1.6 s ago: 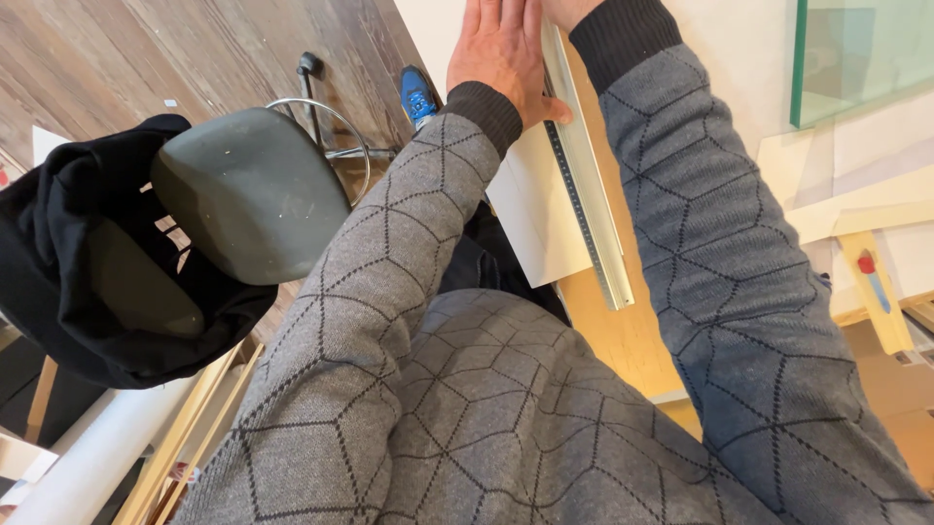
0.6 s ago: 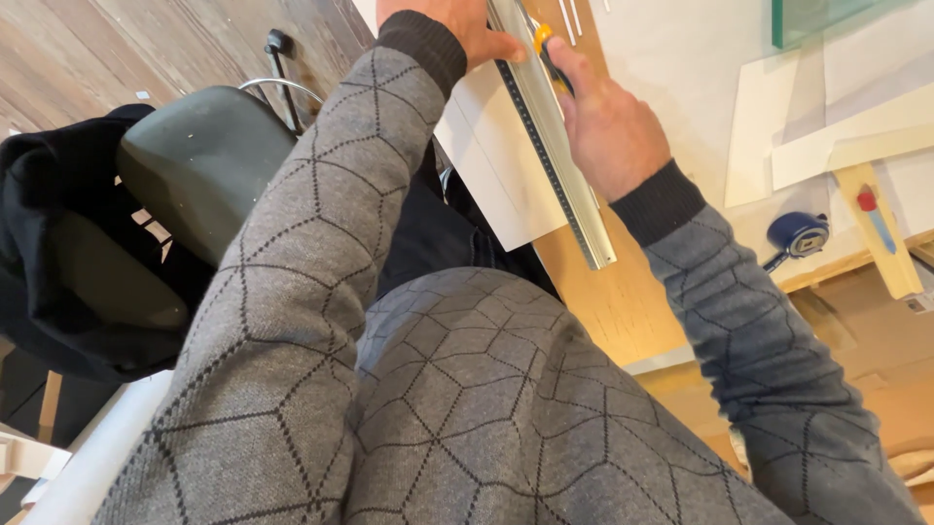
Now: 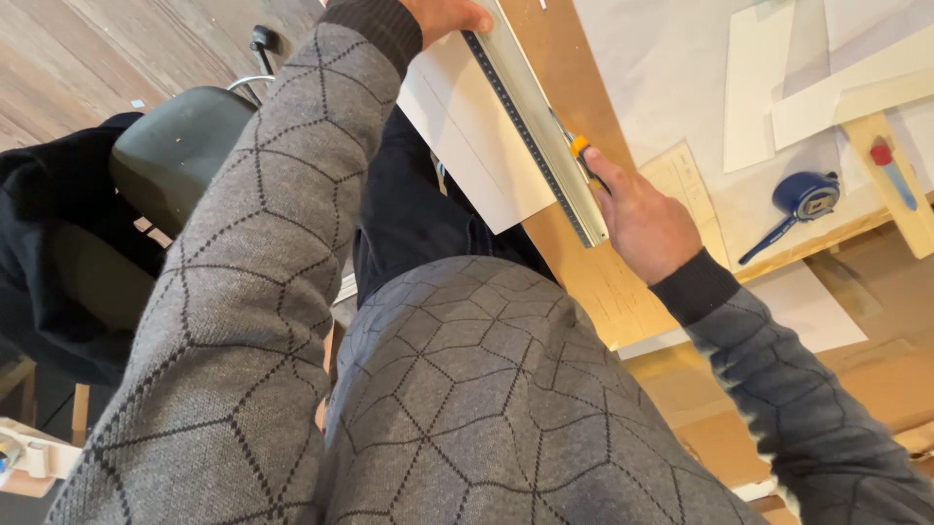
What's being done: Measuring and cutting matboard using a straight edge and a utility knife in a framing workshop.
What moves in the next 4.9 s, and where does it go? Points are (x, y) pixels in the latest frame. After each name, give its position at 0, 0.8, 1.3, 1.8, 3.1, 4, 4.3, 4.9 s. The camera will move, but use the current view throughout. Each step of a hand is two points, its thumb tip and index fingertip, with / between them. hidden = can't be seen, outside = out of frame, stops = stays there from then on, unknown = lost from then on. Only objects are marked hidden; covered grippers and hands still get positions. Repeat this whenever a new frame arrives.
black and orange utility knife: (590, 163) (659, 268) (682, 177) (700, 127) hidden hidden hidden hidden
metal straight edge with blue scale: (493, 41) (493, 41) (493, 41) hidden outside outside outside outside
thin white matboard strip: hidden (566, 108) (640, 14) hidden hidden hidden hidden hidden
left hand: (482, 16)/(457, 0) (485, 20)/(456, 2) (490, 19)/outside unknown
right hand: (594, 199)/(596, 154) (657, 291)/(662, 250) (662, 204)/(696, 178) (666, 160)/(714, 137) (537, 221)/(581, 214) (533, 218)/(576, 211) stops

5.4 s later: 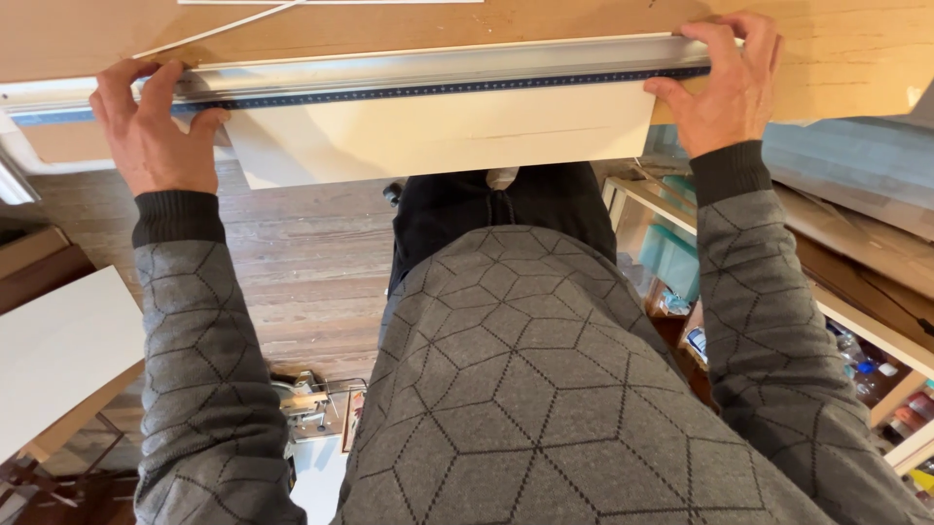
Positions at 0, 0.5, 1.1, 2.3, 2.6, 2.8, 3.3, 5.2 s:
metal straight edge with blue scale: (406, 73) (365, 78) (367, 82) (404, 75) (389, 73) (389, 75) (373, 81) (493, 106)
left hand: (216, 126)/(179, 80) (221, 121)/(182, 69) (224, 119)/(182, 68) (215, 124)/(181, 84) (218, 124)/(182, 78) (220, 124)/(184, 78) (222, 123)/(183, 78) (508, 61)/(383, 68)
right hand: (661, 101)/(690, 51) (670, 102)/(696, 59) (670, 102)/(697, 59) (657, 94)/(690, 45) (658, 96)/(691, 48) (664, 102)/(693, 53) (538, 128)/(549, 76) outside

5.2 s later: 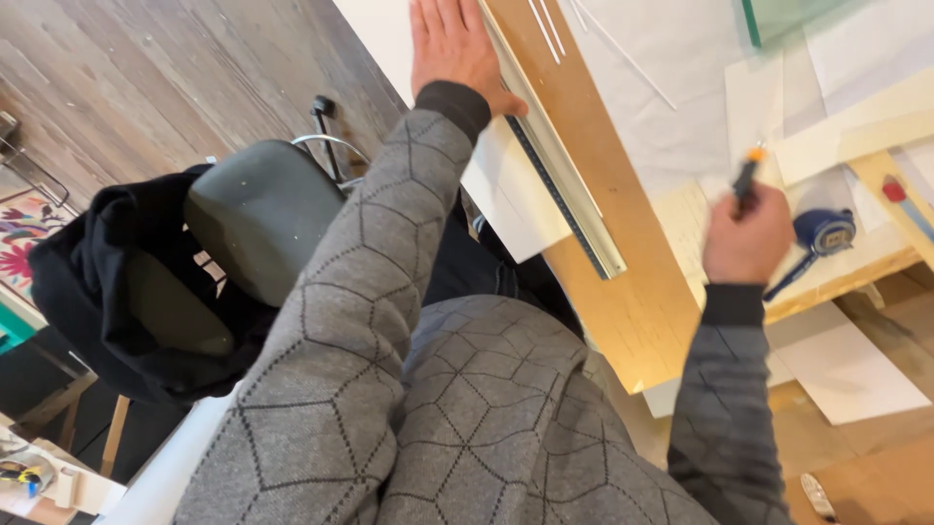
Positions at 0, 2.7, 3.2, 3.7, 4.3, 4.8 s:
black and orange utility knife: (747, 178) hidden (507, 56) (557, 137) (591, 198) (613, 237)
right hand: (719, 200)/(740, 192) (481, 53)/(480, 22) (521, 96)/(511, 47) (566, 178)/(561, 133) (602, 234)/(598, 194) (623, 271)/(619, 233)

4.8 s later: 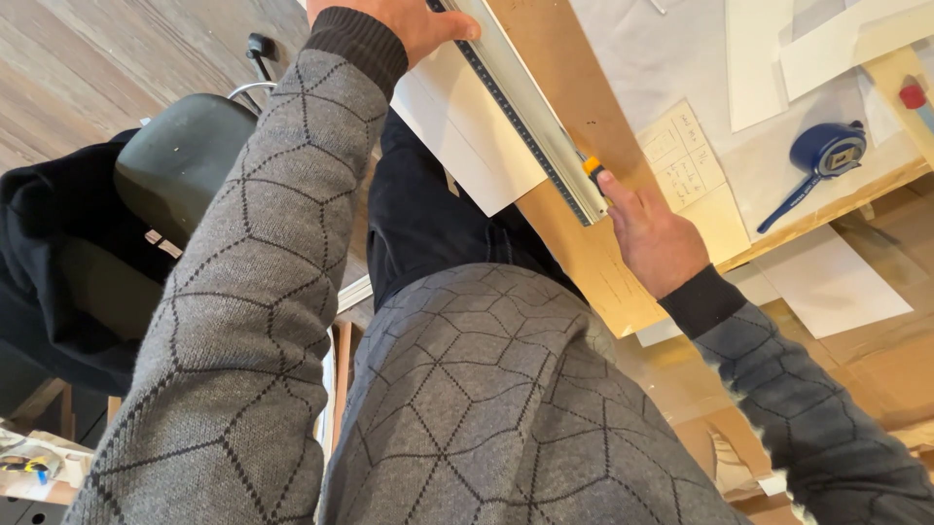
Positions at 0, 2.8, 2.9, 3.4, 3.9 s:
black and orange utility knife: (600, 179) outside outside (521, 46) (593, 163)
right hand: (612, 217)/(607, 176) outside outside (541, 99)/(528, 38) (607, 202)/(599, 160)

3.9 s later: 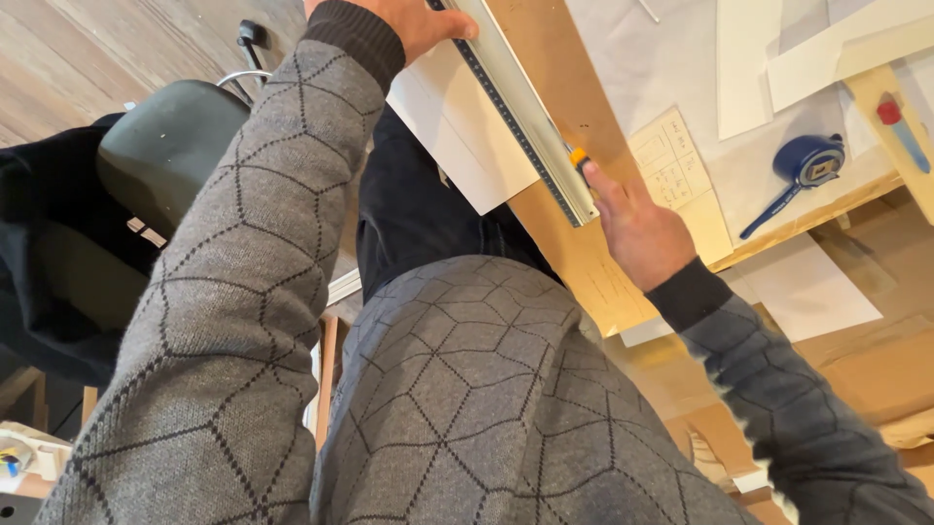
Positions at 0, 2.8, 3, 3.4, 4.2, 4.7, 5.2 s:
black and orange utility knife: (585, 171) (556, 110) (588, 159) (621, 213) (677, 215) stops
metal straight edge with blue scale: (473, 32) (473, 32) (473, 32) (473, 32) (473, 32) outside outside
thin white matboard strip: hidden hidden hidden hidden (624, 53) (608, 10) (608, 10)
right hand: (597, 209)/(591, 168) (571, 156)/(567, 107) (599, 199)/(594, 158) (631, 251)/(626, 213) (638, 238)/(678, 214) (520, 172)/(570, 147) (555, 137)/(584, 120)

